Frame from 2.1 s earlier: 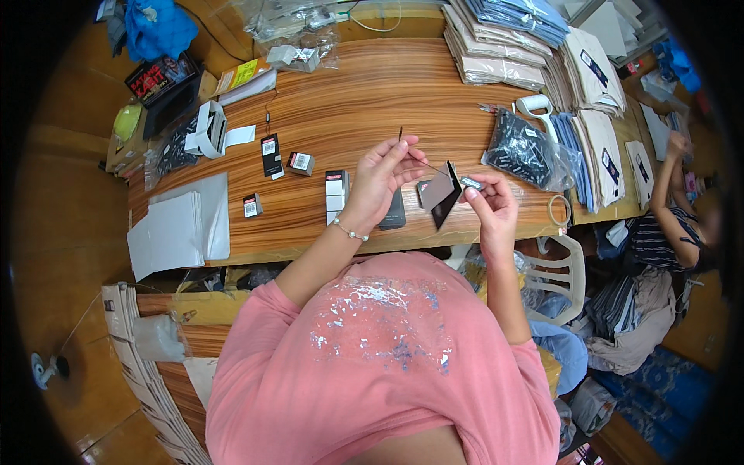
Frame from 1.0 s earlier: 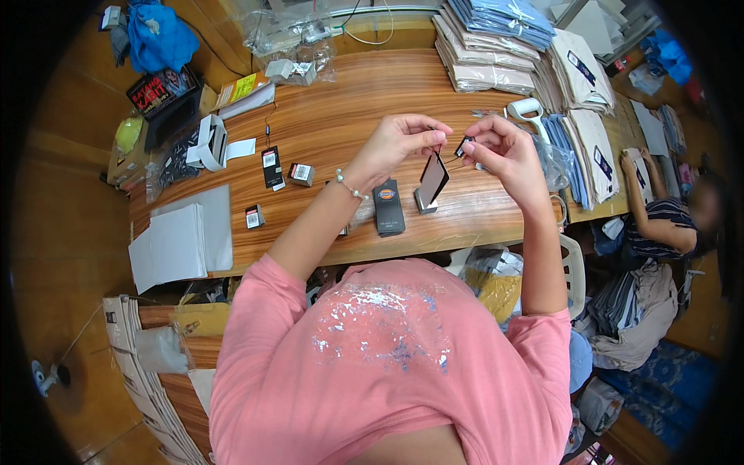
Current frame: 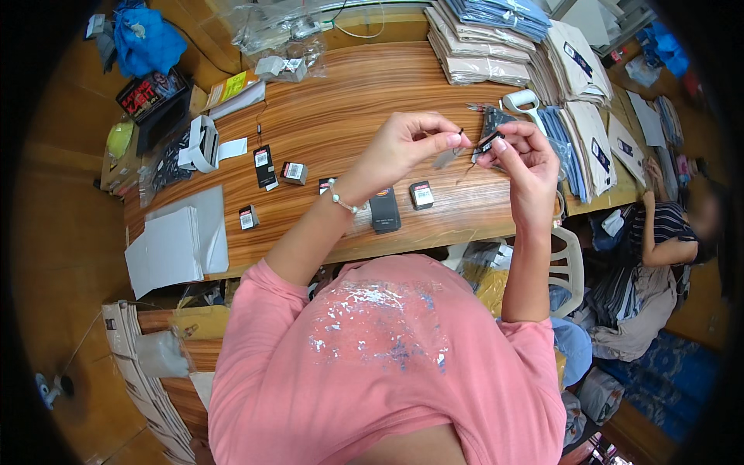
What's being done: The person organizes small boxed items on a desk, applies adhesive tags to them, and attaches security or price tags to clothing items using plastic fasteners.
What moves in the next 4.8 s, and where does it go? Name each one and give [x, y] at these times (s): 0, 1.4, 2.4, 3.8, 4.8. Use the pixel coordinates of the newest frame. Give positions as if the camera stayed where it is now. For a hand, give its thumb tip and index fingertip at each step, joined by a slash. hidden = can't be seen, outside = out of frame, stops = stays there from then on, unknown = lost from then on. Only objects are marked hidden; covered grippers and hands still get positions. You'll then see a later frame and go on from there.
black hang tag set with barcode label: [448, 156] [446, 181] [431, 189] [444, 194] [449, 171]
black string fastener with plastic seal: [486, 143] [490, 137] [478, 148] [476, 167] [467, 135]
left hand: [457, 140]/[465, 145] [471, 150]/[469, 153] [467, 155]/[461, 158] [460, 173]/[468, 162] [453, 133]/[463, 126]
right hand: [497, 142]/[498, 126] [501, 136]/[502, 123] [487, 146]/[491, 140] [486, 163]/[490, 157] [479, 125]/[477, 120]

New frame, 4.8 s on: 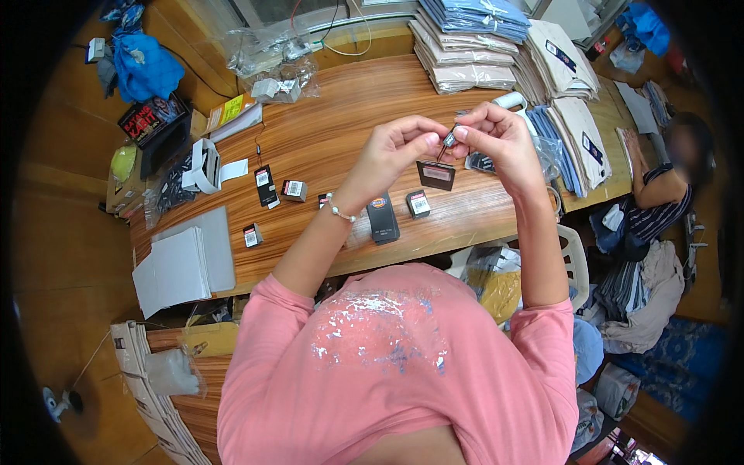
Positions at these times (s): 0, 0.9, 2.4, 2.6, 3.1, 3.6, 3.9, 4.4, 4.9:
black hang tag set with barcode label: [436, 176] [422, 190] [426, 171] [415, 162] [398, 141] [350, 137] [269, 165] [275, 182] [271, 181]
black string fastener with plastic seal: [450, 139] [443, 151] [432, 124] [426, 110] [404, 69] [357, 71] [271, 111] [265, 141] [265, 147]
left hand: [436, 139]/[446, 132] [432, 156]/[436, 145] [431, 151]/[435, 142] [428, 143]/[430, 133] [404, 146]/[404, 127] [347, 146]/[347, 138] [271, 173]/[269, 170] [281, 190]/[272, 191] [277, 194]/[277, 194]
right hand: [460, 129]/[459, 125] [457, 139]/[458, 137] [460, 51]/[443, 41] [448, 30]/[432, 20] outside [369, 2]/outside [290, 49]/[284, 46] [261, 98]/[261, 95] [276, 123]/[272, 118]

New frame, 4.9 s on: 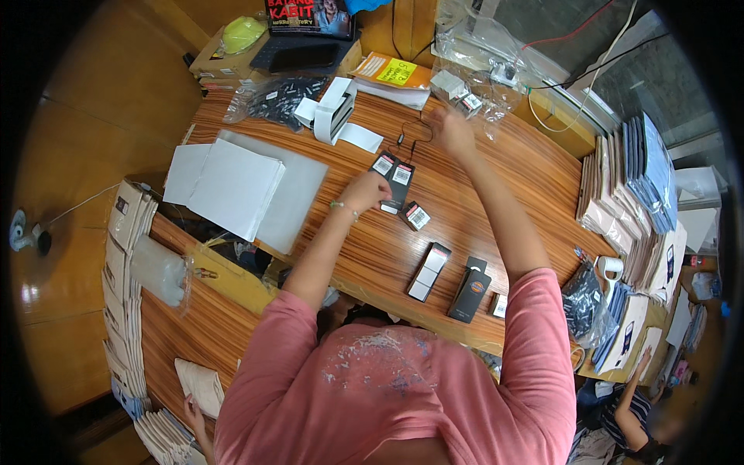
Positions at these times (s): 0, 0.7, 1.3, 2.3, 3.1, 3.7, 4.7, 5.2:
black hang tag set with barcode label: [471, 293] [471, 293] [471, 293] [471, 293] [467, 293] [465, 291] [487, 302] [506, 322]
left hand: [391, 197]/[389, 195] [415, 143]/[409, 140] [420, 148]/[407, 142] [432, 158]/[429, 150] [463, 288]/[474, 267] [464, 278]/[470, 261] [494, 283]/[494, 273] [508, 308]/[517, 297]
right hand: [437, 127]/[436, 119] [490, 235]/[489, 227] [544, 316]/[546, 312] [541, 316]/[543, 311] [491, 304]/[501, 292] [496, 300]/[506, 289] [507, 307]/[514, 294] [539, 322]/[547, 309]

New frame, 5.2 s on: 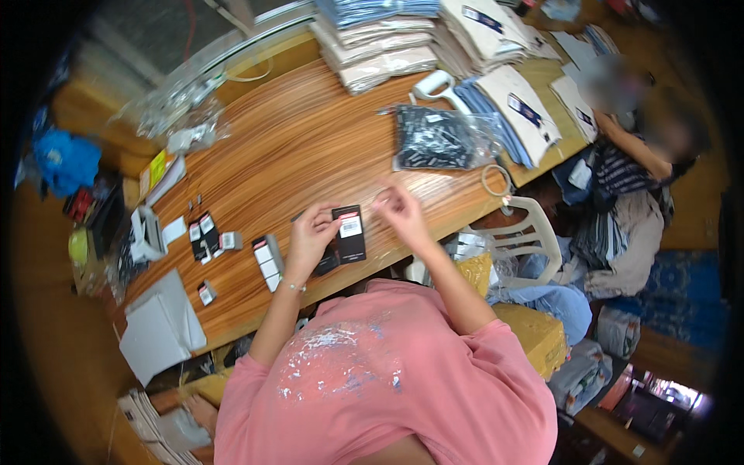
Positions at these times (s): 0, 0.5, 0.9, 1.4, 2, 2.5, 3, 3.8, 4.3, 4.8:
black hang tag set with barcode label: [350, 234] [384, 229] [411, 190] [424, 181] [425, 181] [424, 180] [423, 181] [479, 161] [473, 161] [454, 176]
black string fastener with plastic seal: hidden hidden hidden hidden [497, 150] [505, 136] [504, 132] [497, 130] hidden hidden
left hand: [340, 223]/[340, 207] [379, 216]/[378, 202] [412, 175]/[416, 156] [427, 165]/[427, 146] [427, 165]/[428, 146] [425, 165]/[428, 145] [425, 165]/[428, 145] [487, 150]/[492, 141] [480, 142]/[482, 136] [463, 163]/[468, 157]
right hand: [382, 201]/[382, 183] [493, 147]/[498, 143] [476, 155]/[477, 151] [469, 153]/[473, 153] [507, 140]/[506, 139] [520, 117]/[518, 122] [517, 112]/[516, 118] [509, 108]/[507, 113] [494, 134]/[489, 124] [490, 146]/[484, 139]

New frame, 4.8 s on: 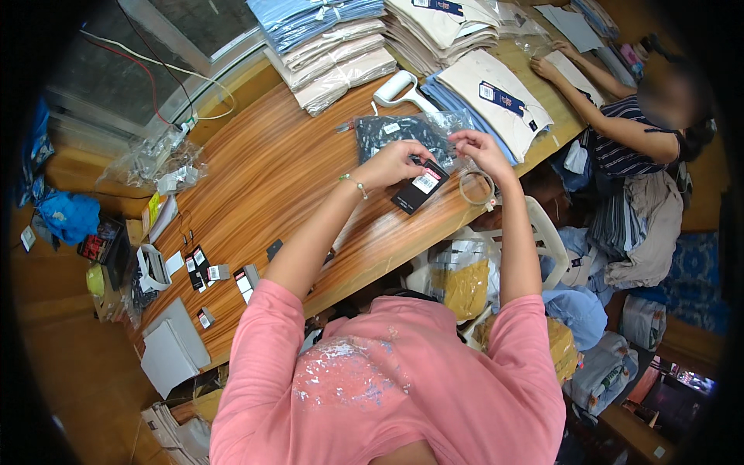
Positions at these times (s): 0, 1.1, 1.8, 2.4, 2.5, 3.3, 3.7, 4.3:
black hang tag set with barcode label: [421, 186] [363, 211] [251, 293] [249, 313] [249, 312] [213, 279] [219, 278] [225, 276]
black string fastener with plastic seal: hidden hidden [241, 256] [218, 290] [216, 291] [249, 298] hidden hidden
left hand: [425, 172]/[431, 164] [359, 192]/[365, 179] [247, 287]/[247, 273] [242, 306]/[239, 293] [241, 305]/[239, 292] [207, 278]/[198, 261] [211, 276]/[203, 259] [218, 273]/[213, 260]
right hand: [458, 146]/[451, 140] [453, 122]/[451, 125] [272, 235]/[266, 230] [227, 242]/[217, 236] [222, 238]/[216, 236] [228, 267]/[229, 263] [224, 266]/[225, 262] [228, 258]/[232, 257]

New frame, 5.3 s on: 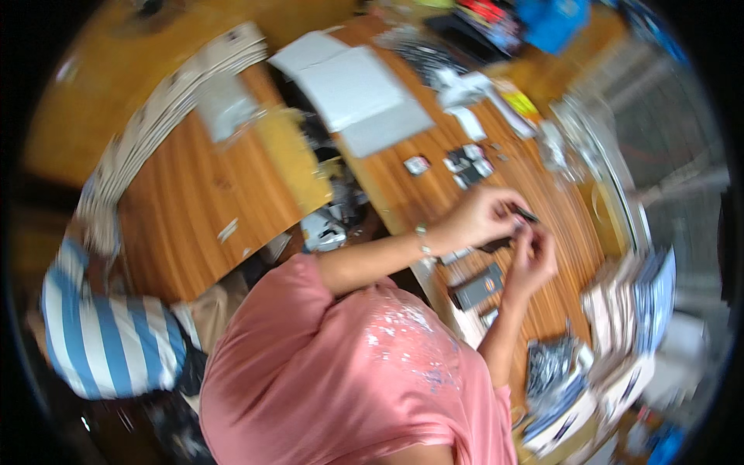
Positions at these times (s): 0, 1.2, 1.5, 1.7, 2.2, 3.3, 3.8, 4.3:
black hang tag set with barcode label: [515, 223] [556, 306] [564, 316] [564, 322] [562, 320] [571, 321] [526, 308] [540, 349]
black string fastener with plastic seal: hidden hidden [542, 338] [542, 342] [538, 336] hidden [535, 352] [540, 363]
left hand: [518, 223]/[523, 212] [558, 302]/[569, 299] [561, 314]/[572, 312] [561, 320]/[571, 318] [560, 320]/[569, 318] [543, 331]/[550, 339] [525, 334]/[543, 335] [462, 246]/[479, 225]
right hand: [526, 227]/[527, 230] [563, 315]/[566, 317] [564, 326]/[566, 329] [564, 329]/[562, 332] [561, 329]/[561, 326] [558, 347]/[556, 343] [587, 373]/[588, 370] [572, 363]/[572, 360]

